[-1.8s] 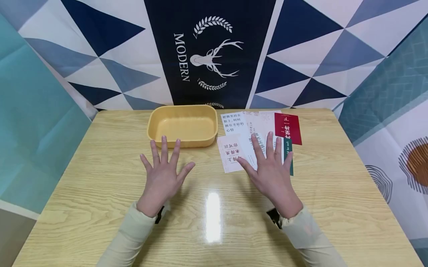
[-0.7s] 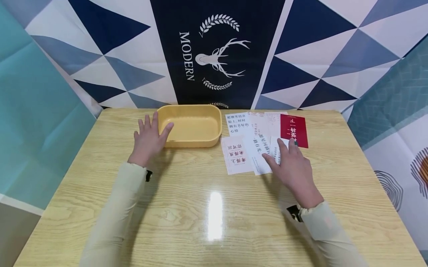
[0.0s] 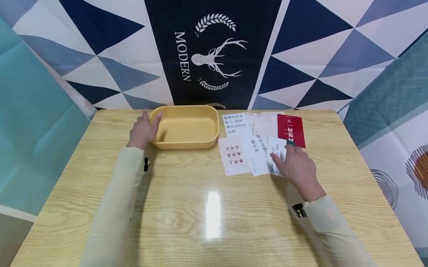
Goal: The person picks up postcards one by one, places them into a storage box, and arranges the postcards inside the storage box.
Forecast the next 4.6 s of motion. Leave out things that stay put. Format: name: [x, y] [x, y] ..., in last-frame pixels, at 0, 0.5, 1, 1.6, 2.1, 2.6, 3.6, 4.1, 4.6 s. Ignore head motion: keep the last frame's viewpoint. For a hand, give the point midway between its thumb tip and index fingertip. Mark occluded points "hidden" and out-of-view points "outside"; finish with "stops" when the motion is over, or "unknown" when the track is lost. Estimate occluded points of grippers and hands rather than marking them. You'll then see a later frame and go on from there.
white postcard with green band: [281, 157] [281, 157] [281, 157] [282, 157] [283, 159] [284, 159] [289, 161] stops
left hand: [158, 110] [158, 114] [156, 117] stops
right hand: [287, 153] [294, 158] [298, 161] [294, 164] [293, 163] [298, 157] [293, 152] [297, 150] [302, 144]

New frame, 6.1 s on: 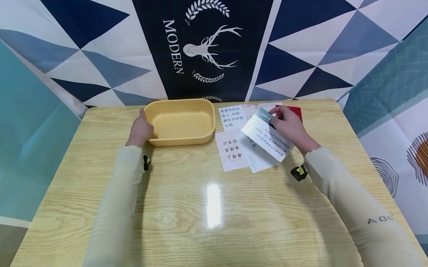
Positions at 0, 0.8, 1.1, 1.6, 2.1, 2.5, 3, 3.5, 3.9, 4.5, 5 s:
white postcard with green band: [269, 135] [254, 124] [245, 121] [230, 117] [218, 113] [207, 109] [198, 111] [194, 115] [189, 114] [185, 116] [182, 123]
right hand: [279, 115] [261, 105] [249, 102] [234, 98] [219, 94] [206, 91] [195, 95] [191, 98] [186, 99] [181, 101] [180, 109]

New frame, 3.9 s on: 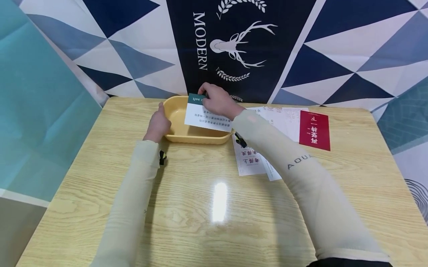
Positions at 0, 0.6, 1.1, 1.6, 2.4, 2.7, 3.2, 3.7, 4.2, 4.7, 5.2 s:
white postcard with green band: [209, 113] [205, 115] [202, 121] [200, 124] [200, 127] [200, 128] [201, 129] stops
right hand: [208, 97] [203, 99] [201, 107] [199, 112] [198, 115] [200, 118] [201, 119] [203, 119] [205, 122] [207, 116] [222, 107]

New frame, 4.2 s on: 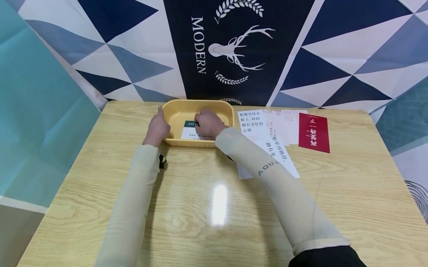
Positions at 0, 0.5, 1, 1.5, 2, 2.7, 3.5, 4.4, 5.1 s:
white postcard with two lines of large black text: [278, 156] [278, 156] [278, 156] [278, 156] [278, 156] [278, 156] [281, 160] [284, 159] [287, 156]
right hand: [204, 125] [206, 119] [221, 109] [254, 104] [291, 121] [293, 150] [289, 155] [293, 148] [298, 140]

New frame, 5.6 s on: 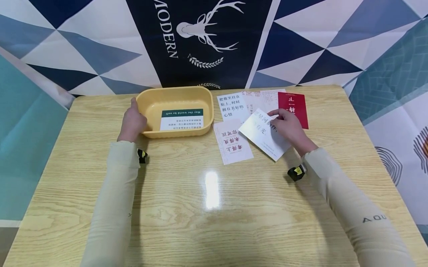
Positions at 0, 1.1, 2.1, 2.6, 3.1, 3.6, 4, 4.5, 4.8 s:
white postcard with two lines of large black text: [266, 134] [253, 121] [237, 109] [228, 104] [215, 102] [205, 102] [196, 101] [187, 103] [183, 104]
right hand: [277, 117] [262, 102] [244, 90] [232, 84] [216, 84] [205, 84] [195, 83] [185, 86] [180, 87]

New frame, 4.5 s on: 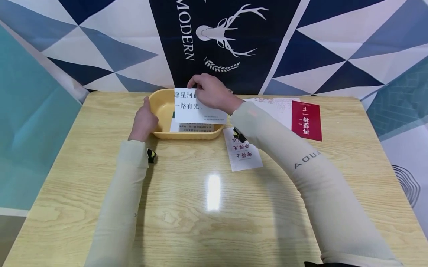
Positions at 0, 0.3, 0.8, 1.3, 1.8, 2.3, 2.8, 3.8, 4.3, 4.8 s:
white postcard with two lines of large black text: [201, 106] [197, 107] [194, 111] [193, 116] [193, 118] stops
right hand: [200, 89] [195, 90] [193, 95] [192, 100] [194, 105] [194, 107] [194, 110] [200, 113] [204, 120] [206, 120]

